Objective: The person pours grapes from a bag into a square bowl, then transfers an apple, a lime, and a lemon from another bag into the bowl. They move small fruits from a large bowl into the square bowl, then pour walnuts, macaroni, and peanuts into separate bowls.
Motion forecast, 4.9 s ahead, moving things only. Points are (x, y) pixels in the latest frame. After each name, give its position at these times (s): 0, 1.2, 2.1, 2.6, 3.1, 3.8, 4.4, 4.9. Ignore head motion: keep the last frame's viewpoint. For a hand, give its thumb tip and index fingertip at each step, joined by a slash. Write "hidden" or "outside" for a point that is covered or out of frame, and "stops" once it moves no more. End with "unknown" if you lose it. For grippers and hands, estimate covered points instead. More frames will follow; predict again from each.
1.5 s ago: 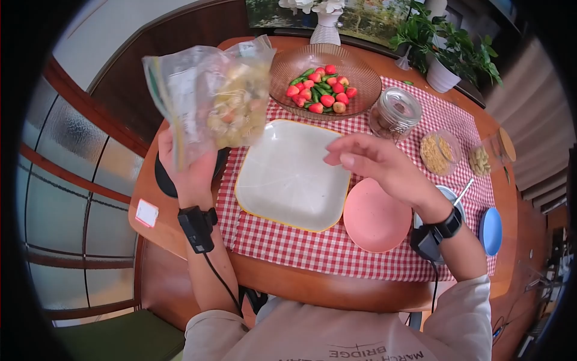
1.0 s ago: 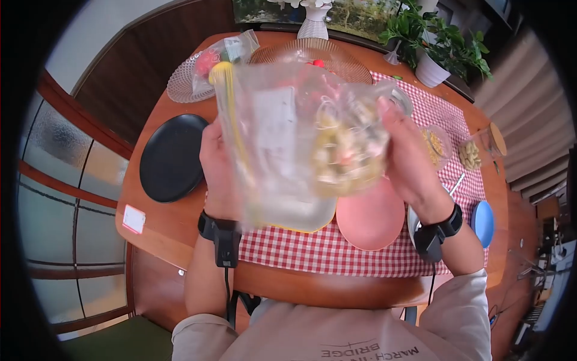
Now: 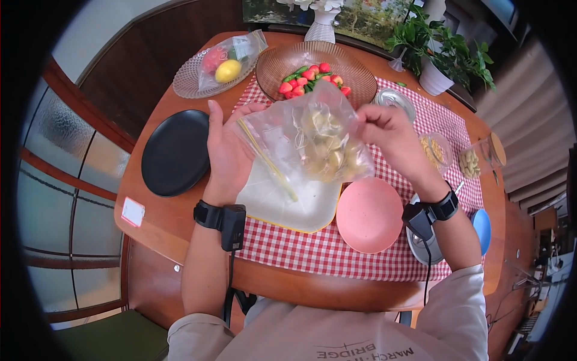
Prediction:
clear zip bag with white label and yellow seal: (305, 140) (306, 40) (237, 100) (218, 121) stops
bunch of green grapes: (328, 147) (292, 178) (292, 178) (292, 178) (298, 169) (296, 162) (292, 173) (289, 161)
left hand: (212, 102)/(263, 109) (209, 98)/(264, 93) (202, 110)/(213, 79) (262, 183)/(259, 158) (303, 204)/(296, 134) (293, 162)/(293, 136) (290, 187)/(307, 130) (282, 148)/(278, 120)
right hand: (350, 129)/(348, 135) (387, 7)/(365, 5) (300, 160)/(296, 149) (312, 196)/(294, 154) (314, 174)/(296, 144) (314, 170)/(302, 136) (309, 184)/(291, 150) (308, 168)/(305, 130)

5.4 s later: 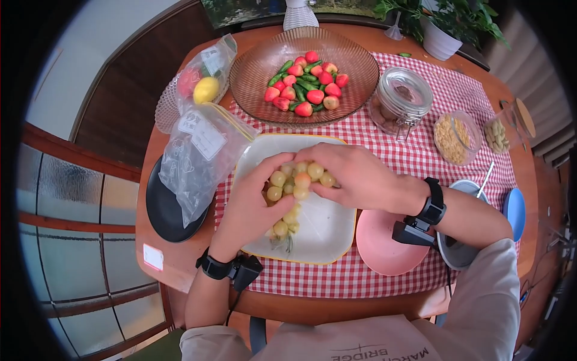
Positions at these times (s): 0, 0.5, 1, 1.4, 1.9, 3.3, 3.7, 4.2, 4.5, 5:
bunch of green grapes: (291, 191) (296, 189) (299, 197) (301, 183) (301, 189) stops
left hand: (296, 202)/(290, 155) (297, 195)/(280, 165) (300, 206)/(280, 195) (303, 204)/(283, 159) (288, 211)/(301, 149) (287, 192)/(267, 181) (281, 208)/(269, 198) (272, 200)/(268, 199) (279, 202)/(269, 196) (279, 205)/(267, 199)
right hand: (312, 192)/(297, 162) (306, 197)/(323, 165) (317, 182)/(331, 171) (308, 190)/(308, 152) (324, 197)/(292, 171) (316, 189)/(310, 160) stops

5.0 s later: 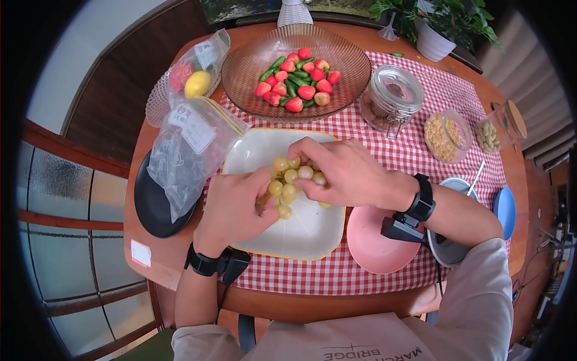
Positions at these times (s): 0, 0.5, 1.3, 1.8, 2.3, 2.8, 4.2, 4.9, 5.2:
bunch of green grapes: (289, 182) (291, 184) (292, 187) (290, 187) (290, 186) (291, 184) (287, 171) (280, 183) (284, 179)
left hand: (268, 199)/(256, 193) (270, 194)/(261, 197) (272, 192)/(265, 190) (281, 196)/(274, 184) (281, 194)/(276, 182) (282, 204)/(275, 174) (272, 186)/(274, 173) (262, 169)/(261, 161) (277, 185)/(266, 158)
right hand: (301, 183)/(298, 156) (301, 184)/(297, 157) (306, 186)/(298, 166) (312, 181)/(303, 173) (309, 184)/(299, 172) (304, 197)/(287, 165) (304, 184)/(309, 167) (309, 174)/(298, 169) (308, 169)/(300, 148)

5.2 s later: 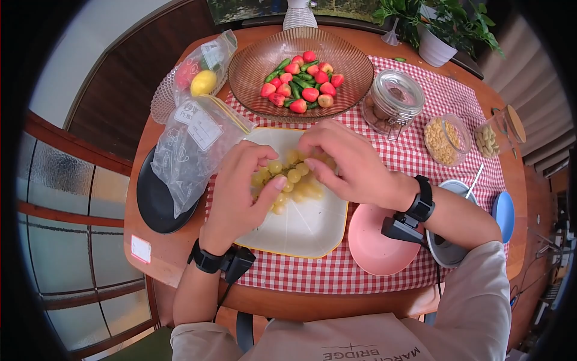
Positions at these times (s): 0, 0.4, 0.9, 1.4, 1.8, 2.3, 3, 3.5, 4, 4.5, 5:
bunch of green grapes: (288, 177) (293, 188) (288, 174) (294, 189) (288, 174) (278, 156) (292, 173) (273, 170) (290, 184) (283, 171) (275, 172)
left hand: (281, 183)/(271, 156) (288, 205)/(295, 152) (267, 178)/(263, 147) (294, 211)/(293, 153) (281, 195)/(276, 145) (256, 187)/(229, 164) (276, 197)/(287, 160) (261, 179)/(245, 149) (285, 211)/(281, 192) (268, 191)/(275, 167) (259, 174)/(247, 150)
right hand: (311, 167)/(305, 146) (309, 204)/(289, 167) (303, 185)/(294, 145) (311, 200)/(282, 173) (306, 192)/(284, 154) (316, 157)/(300, 140) (314, 189)/(290, 172) (308, 176)/(292, 166) (317, 173)/(304, 169) (314, 184)/(288, 169) (321, 166)/(303, 154)

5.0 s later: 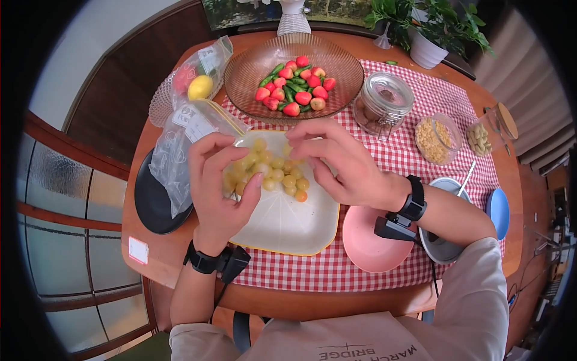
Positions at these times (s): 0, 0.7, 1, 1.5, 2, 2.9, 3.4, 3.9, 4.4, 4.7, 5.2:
bunch of green grapes: (268, 171) (279, 180) (269, 175) (283, 183) (299, 191) (278, 160) (278, 157) (279, 172) (283, 186) stops
left hand: (253, 173)/(242, 149) (272, 192)/(277, 150) (246, 158)/(233, 140) (289, 214)/(281, 149) (248, 170)/(246, 143) (262, 171)/(255, 149) (279, 210)/(277, 171) (263, 194)/(277, 156) (271, 174)/(266, 151) (284, 204)/(283, 166) (261, 197)/(277, 155)
right hand: (313, 165)/(295, 153) (305, 193)/(283, 163) (302, 176)/(294, 142) (298, 213)/(277, 182) (296, 194)/(301, 144) (302, 170)/(293, 158) (301, 206)/(285, 186) (310, 187)/(291, 178) (312, 159)/(299, 158) (303, 191)/(286, 172) (308, 187)/(281, 173)

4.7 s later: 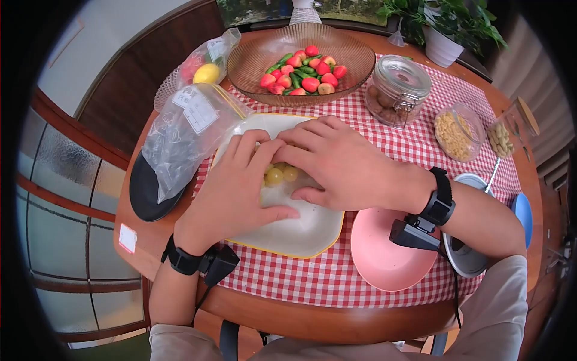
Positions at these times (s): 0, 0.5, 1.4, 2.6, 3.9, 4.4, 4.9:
bunch of green grapes: (279, 172) (275, 171) (273, 141) (285, 171) (286, 165) (288, 190) (288, 185)
left hand: (281, 195)/(280, 148) (253, 184)/(273, 135) (272, 185)/(278, 129) (286, 206)/(288, 140) (269, 180)/(277, 148) (266, 167)/(270, 161) (268, 169)/(269, 159)
right hand: (303, 181)/(284, 156) (309, 176)/(277, 155) (306, 180)/(284, 152) (307, 187)/(284, 151) (298, 180)/(273, 154) (291, 201)/(283, 174) (297, 183)/(289, 162)

